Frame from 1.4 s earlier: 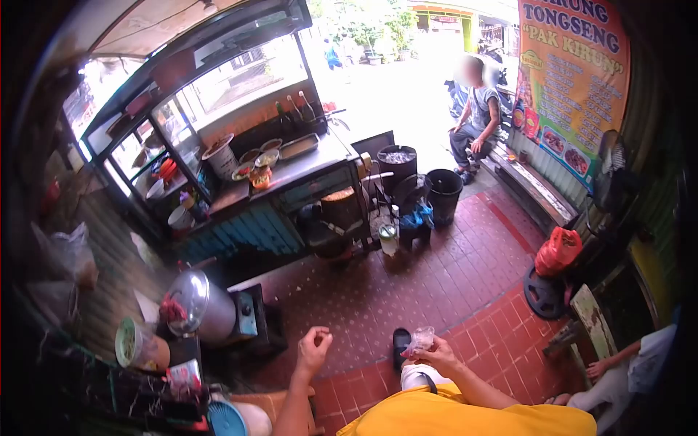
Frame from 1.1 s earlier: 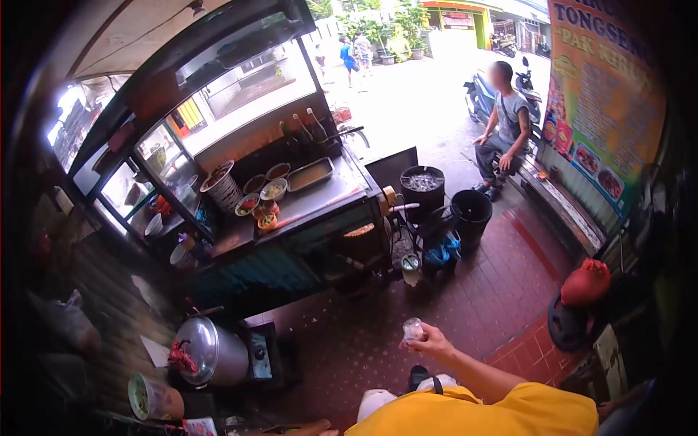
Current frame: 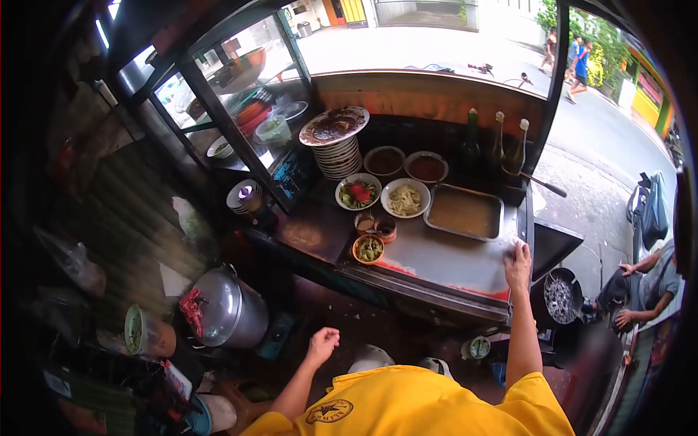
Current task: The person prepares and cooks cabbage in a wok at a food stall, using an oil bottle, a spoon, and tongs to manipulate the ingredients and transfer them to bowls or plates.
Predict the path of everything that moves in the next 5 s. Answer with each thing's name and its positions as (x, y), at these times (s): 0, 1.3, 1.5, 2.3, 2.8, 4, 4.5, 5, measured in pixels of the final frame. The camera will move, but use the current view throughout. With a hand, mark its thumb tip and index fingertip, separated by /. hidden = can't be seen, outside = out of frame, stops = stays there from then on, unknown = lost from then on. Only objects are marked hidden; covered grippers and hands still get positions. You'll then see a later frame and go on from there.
sauce-smeared plate: (334, 125) (333, 125) (337, 116) (331, 106) (335, 132) stops
white serving bowl: hidden hidden (315, 135) (307, 157) (310, 213) stops
left hand: (337, 336)/(338, 333) (307, 181)/(308, 177) (310, 153)/(310, 142) (292, 173)/(291, 173) (293, 230)/(296, 226) (258, 104)/(258, 103) (221, 111)/(227, 109) (187, 209)/(197, 195)
right hand: (511, 256)/(524, 241) (343, 138)/(344, 131) (349, 129)/(351, 125) (347, 114)/(347, 112) (350, 143)/(351, 139) (384, 193)/(392, 188) (411, 214)/(413, 207) (432, 265)/(424, 251)

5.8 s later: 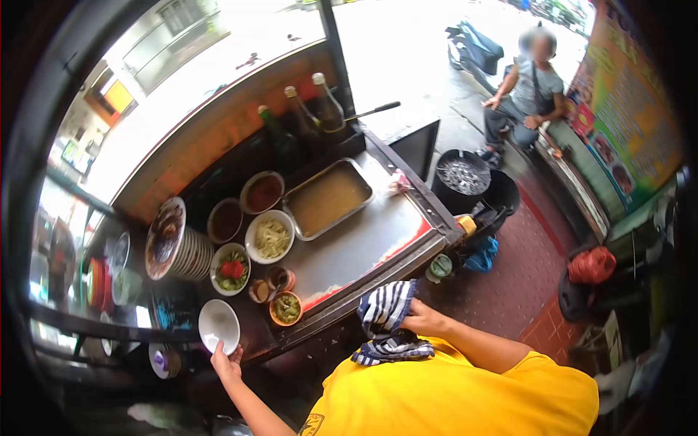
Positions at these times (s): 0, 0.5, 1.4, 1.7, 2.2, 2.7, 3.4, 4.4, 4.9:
white serving bowl: (218, 326) (211, 337) (281, 295) (313, 279) (278, 281) (344, 277) (371, 244) (367, 252) (367, 252)
navy and white striped cloth: (389, 319) (383, 308) (376, 292) (347, 294) (325, 327) (353, 336) (435, 300) (141, 385) hidden
left hand: (220, 341)/(224, 340) (195, 355)/(193, 341) (255, 301)/(240, 283) (296, 294)/(288, 272) (243, 290)/(249, 277) (312, 278)/(316, 267) (346, 246)/(351, 253) (129, 384)/(130, 376) (84, 292)/(84, 281)
right hand: (389, 321)/(381, 303) (389, 319)/(385, 278) (379, 268)/(367, 262) (327, 335)/(313, 307) (341, 343)/(319, 329) (376, 264)/(352, 265) (453, 271)/(429, 289) (270, 377)/(251, 347) (286, 367)/(270, 339)

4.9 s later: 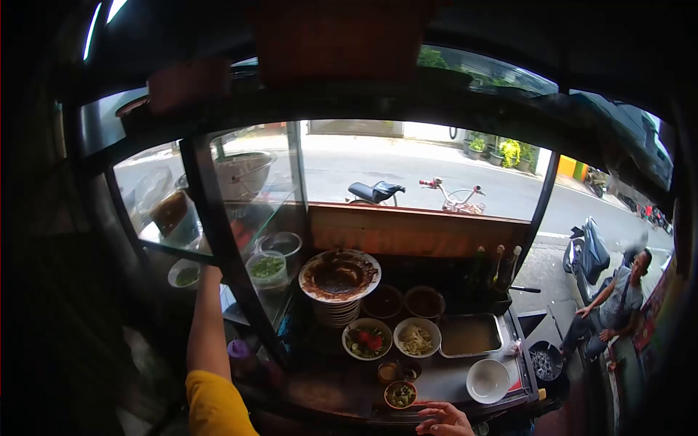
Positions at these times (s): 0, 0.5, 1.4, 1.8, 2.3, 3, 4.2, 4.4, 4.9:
left hand: (218, 228)/(226, 221) (195, 138)/(179, 110) unknown

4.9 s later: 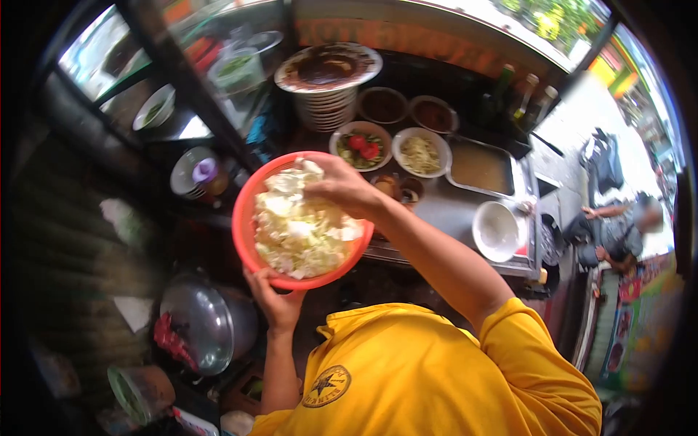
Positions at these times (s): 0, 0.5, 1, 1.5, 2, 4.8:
handful of chopped cabbage: (297, 180) (513, 191) (504, 230) (501, 233) (496, 229) hidden
right hand: (304, 196)/(294, 177) (508, 201)/(509, 181) (507, 233)/(507, 216) (508, 242)/(510, 229) (502, 233)/(503, 222) unknown

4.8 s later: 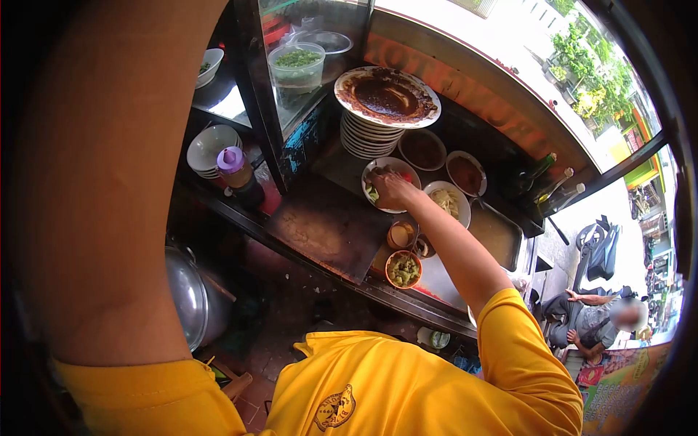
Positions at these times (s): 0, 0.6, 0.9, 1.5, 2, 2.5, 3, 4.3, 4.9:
handful of sliced green vegetables: hidden hidden (372, 177) (401, 174) (489, 289) stops
metal spoon: (477, 198) (477, 198) (477, 198) (477, 198) (477, 198) (476, 199) (481, 176) (488, 185) (478, 185)

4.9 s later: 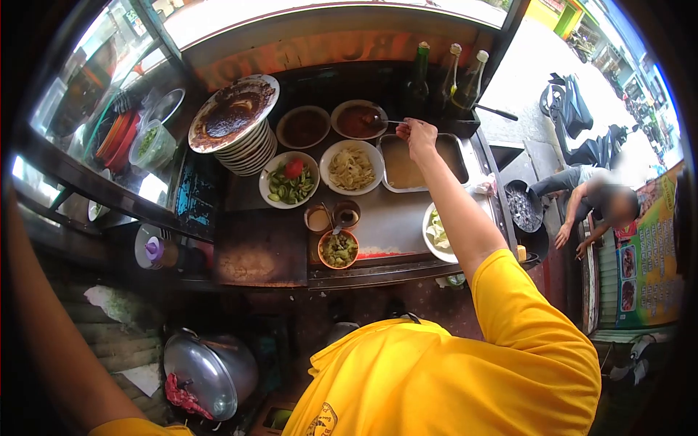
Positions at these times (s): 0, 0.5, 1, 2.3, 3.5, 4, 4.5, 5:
metal spoon: (384, 121) (423, 154) (475, 204) hidden hidden hidden hidden hidden

